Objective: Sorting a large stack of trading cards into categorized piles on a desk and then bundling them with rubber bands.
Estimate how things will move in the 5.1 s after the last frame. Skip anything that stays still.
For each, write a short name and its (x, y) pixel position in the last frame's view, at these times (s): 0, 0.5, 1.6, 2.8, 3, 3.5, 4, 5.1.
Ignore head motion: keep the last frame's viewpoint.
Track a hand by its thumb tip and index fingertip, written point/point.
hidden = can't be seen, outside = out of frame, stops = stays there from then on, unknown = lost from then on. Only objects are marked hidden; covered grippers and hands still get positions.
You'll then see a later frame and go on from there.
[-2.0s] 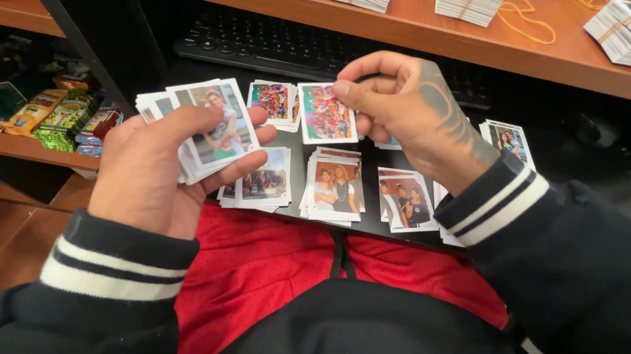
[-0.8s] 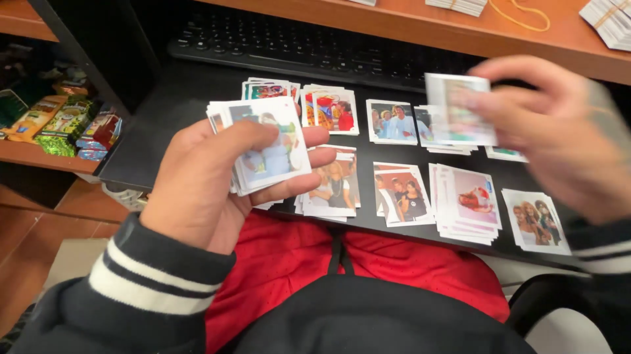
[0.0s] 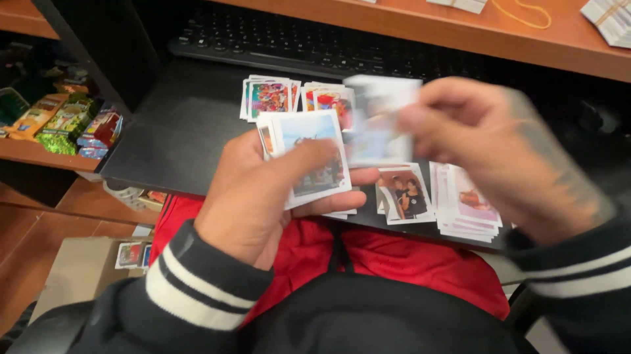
stack of trading cards: (304, 157) (311, 152) (310, 135) (279, 130) (274, 137) (289, 138) (306, 155) (292, 145)
card of woman in blue dress: (383, 120) (448, 124) (448, 124) (448, 124) (448, 124) (448, 124) hidden hidden
outdoor group card: (314, 155) (332, 148) hidden hidden hidden hidden hidden hidden
card of man in blue shirt: hidden hidden (338, 133) hidden hidden (391, 116) stops
card of hugging girls in green: hidden hidden hidden (312, 127) (371, 99) (507, 133) hidden (509, 144)
card of woman in blue dress: hidden hidden hidden hidden (284, 135) (303, 136) (388, 120) (442, 123)
card of hugging girls in green: hidden hidden hidden hidden hidden hidden (313, 151) (491, 103)
left hand: (337, 143)/(347, 134) (341, 141)/(338, 122) (343, 125)/(346, 112) (310, 117)/(310, 106) (305, 116)/(315, 110) (314, 124)/(323, 115) (338, 136)/(350, 129) (307, 132)/(327, 123)
right hand: (403, 122)/(407, 122) (445, 98)/(447, 91) (347, 88)/(348, 122) (351, 92)/(346, 105) (389, 89)/(391, 88) (503, 113)/(519, 99) (412, 117)/(416, 114) (511, 94)/(507, 76)

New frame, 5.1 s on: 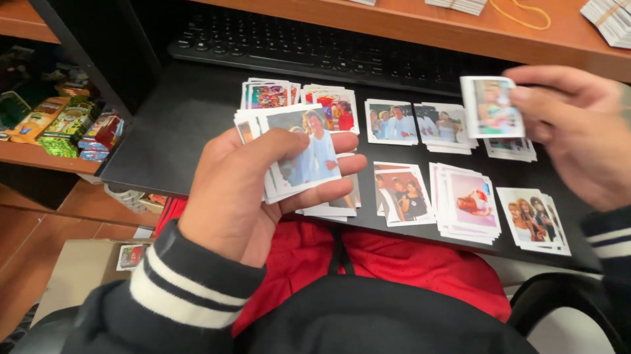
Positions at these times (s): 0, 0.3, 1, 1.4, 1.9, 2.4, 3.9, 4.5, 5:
stack of trading cards: (290, 150) (295, 152) (296, 154) (288, 160) (294, 156) (297, 152) (258, 135) (272, 138) (273, 148)
card of hugging girls in green: (491, 106) (502, 129) stops
card of man in blue shirt: (302, 148) (307, 149) (309, 151) (340, 145) (421, 101) hidden hidden hidden hidden
colorful crowd card: hidden hidden hidden (290, 155) (306, 152) (322, 149) (263, 88) stops
card of couple on orange background: hidden hidden hidden hidden hidden (273, 139) (329, 184) stops
card of man in blue shirt: hidden hidden hidden hidden hidden hidden (284, 130) (391, 104) hidden
colorful crowd card: hidden hidden hidden hidden hidden hidden hidden (290, 133) (337, 106)
left hand: (304, 138)/(326, 128) (312, 139)/(333, 130) (314, 138)/(334, 125) (331, 138)/(343, 122) (319, 135)/(332, 125) (333, 133)/(334, 119) (284, 119)/(289, 110) (298, 128)/(307, 123) (304, 129)/(323, 117)
right hand: (510, 96)/(506, 77) (506, 108)/(512, 92) (428, 98)/(430, 100) (355, 127)/(364, 136) (430, 93)/(434, 75) (357, 108)/(354, 113) (335, 166)/(348, 143) (394, 97)/(403, 79) (347, 98)/(352, 98)

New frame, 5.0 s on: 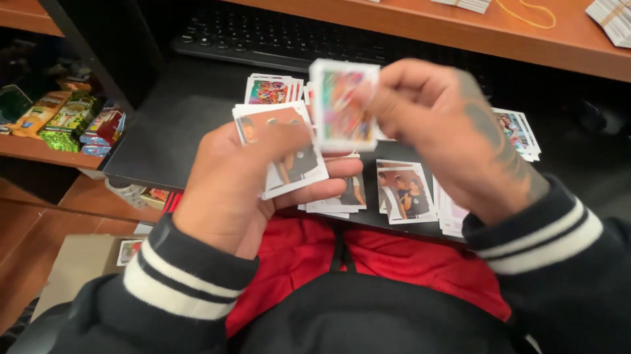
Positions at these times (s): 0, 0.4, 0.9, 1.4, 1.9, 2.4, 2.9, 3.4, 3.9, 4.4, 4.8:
stack of trading cards: (281, 148) (267, 134) (281, 151) (295, 142) (296, 153) (311, 151) (307, 158) (316, 132) (262, 133) (274, 138) (289, 144)
colorful crowd card: (345, 106) (258, 82) (268, 89) stops
card of trio on orange background: (286, 148) (277, 133) (405, 133) (404, 184) stops
card of three women: hidden hidden (284, 147) (318, 135) (561, 155) (520, 201) (520, 201) (520, 201) hidden hidden hidden
outdoor group card: hidden hidden hidden (263, 130) (306, 151) (330, 148) (381, 97) hidden hidden hidden hidden
card of three women: hidden hidden hidden hidden hidden hidden (321, 157) (343, 131) (378, 104) (525, 206) (534, 209)
card of woman in blue dress: hidden hidden hidden hidden hidden hidden hidden hidden (267, 133) (283, 137) (297, 142)
left hand: (313, 129)/(331, 117) (290, 118)/(310, 104) (293, 137)/(330, 134) (323, 126)/(326, 120) (316, 132)/(334, 130) (338, 135)/(341, 126) (327, 140)/(350, 133) (343, 115)/(350, 117) (282, 113)/(306, 114) (296, 120)/(325, 125) (311, 123)/(333, 126)
right hand: (355, 99)/(360, 98) (299, 56)/(277, 68) (415, 121)/(413, 101) (388, 114)/(386, 130) (579, 151)/(571, 123) (498, 133)/(484, 124) (396, 94)/(394, 62) (331, 107)/(320, 108) (398, 93)/(395, 59) (533, 198)/(545, 173) (533, 209)/(525, 183)

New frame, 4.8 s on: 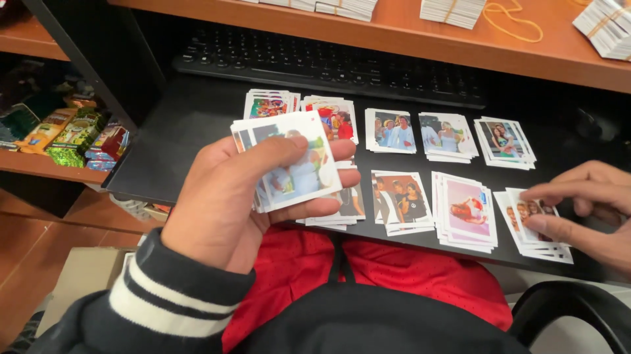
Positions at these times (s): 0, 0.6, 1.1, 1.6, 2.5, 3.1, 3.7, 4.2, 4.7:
stack of trading cards: (287, 160) (285, 163) (301, 164) (279, 163) (292, 165) (301, 154) (310, 155) (282, 153) (245, 142)
card of woman in blue dress: (295, 158) (378, 121) (445, 132) hidden hidden hidden hidden hidden hidden
card of couple on orange background: hidden (288, 163) (311, 161) (347, 121) (332, 196) stops
card of woman in blue dress: hidden hidden hidden (282, 163) (427, 115) hidden hidden hidden hidden
card of woman in blue dress: hidden hidden hidden hidden (296, 163) (345, 154) (445, 129) stops
card of people in red: hidden hidden hidden hidden hidden hidden (336, 153) (320, 108) (323, 111)
card of couple on orange background: hidden hidden hidden hidden hidden hidden (285, 146) (298, 150) (365, 131)
left hand: (307, 141)/(330, 141) (314, 141)/(328, 136) (316, 140)/(340, 133) (303, 140)/(322, 136) (308, 152)/(334, 147) (348, 140)/(340, 131) (329, 140)/(335, 134) (304, 137)/(323, 121) (266, 125)/(270, 144)
right hand: (534, 218)/(525, 192) (388, 116)/(393, 115) (454, 120)/(465, 99) (363, 116)/(370, 126) (436, 113)/(442, 94) (375, 138)/(384, 153) (426, 114)/(425, 111) (329, 115)/(333, 80) (367, 123)/(372, 100)

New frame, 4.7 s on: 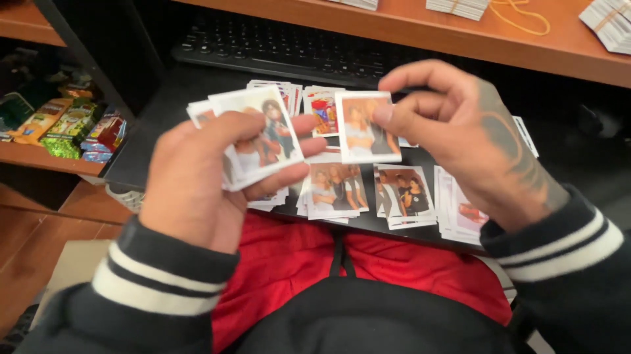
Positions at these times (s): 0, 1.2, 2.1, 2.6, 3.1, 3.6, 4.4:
stack of trading cards: (246, 136) (310, 160) (304, 170) (312, 176) (311, 160) (307, 162) (328, 163)
card of trio on orange background: hidden (332, 158) (361, 161) (367, 169) (404, 193) stops
card of three women: hidden hidden hidden hidden (332, 157) (383, 133) hidden
card of three women: hidden hidden hidden hidden hidden (316, 162) (354, 163)
left hand: (268, 119)/(272, 138) (339, 141)/(350, 139) (336, 139)/(343, 153) (350, 150)/(367, 144) (328, 145)/(319, 176) (330, 145)/(348, 144) (359, 152)/(357, 151)
right hand: (370, 118)/(376, 95) (516, 149)/(504, 148) (379, 147)/(377, 118) (381, 150)/(373, 114) (402, 180)/(400, 161) (395, 132)/(395, 124) (464, 139)/(438, 132)

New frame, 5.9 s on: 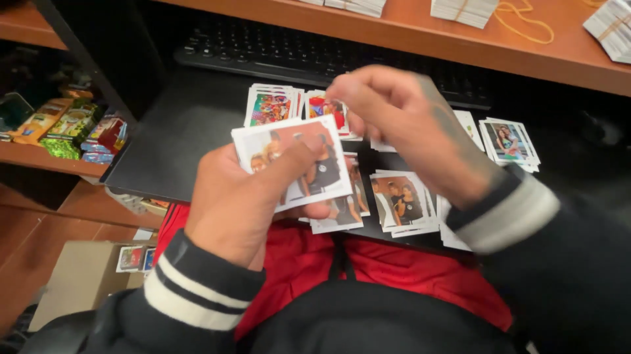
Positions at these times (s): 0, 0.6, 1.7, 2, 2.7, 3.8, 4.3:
stack of trading cards: (293, 162) (307, 159) (315, 176) (335, 173) (314, 174) (212, 124) (243, 146)
card of trio on orange background: (310, 160) (409, 194) (405, 198) (405, 198) (405, 198) hidden hidden
card of three women: hidden (325, 157) (565, 195) (549, 220) stops
card of people in red: hidden (274, 144) (328, 174) (359, 171) (331, 112) hidden (333, 106)
outdoor group card: hidden hidden hidden (303, 159) (323, 172) (283, 167) hidden
card of man in blue shirt: hidden hidden hidden hidden hidden (235, 116) (303, 148)
left hand: (323, 136)/(326, 135) (334, 142)/(336, 133) (346, 156)/(351, 149) (374, 156)/(371, 159) (334, 155)/(345, 142) (238, 103)/(251, 93) (299, 132)/(302, 132)
right hand: (337, 97)/(338, 109) (410, 181)/(422, 164) (571, 190)/(573, 158) (544, 175)/(531, 161) (341, 105)/(346, 76) (295, 149)/(301, 124) (339, 138)/(337, 144)

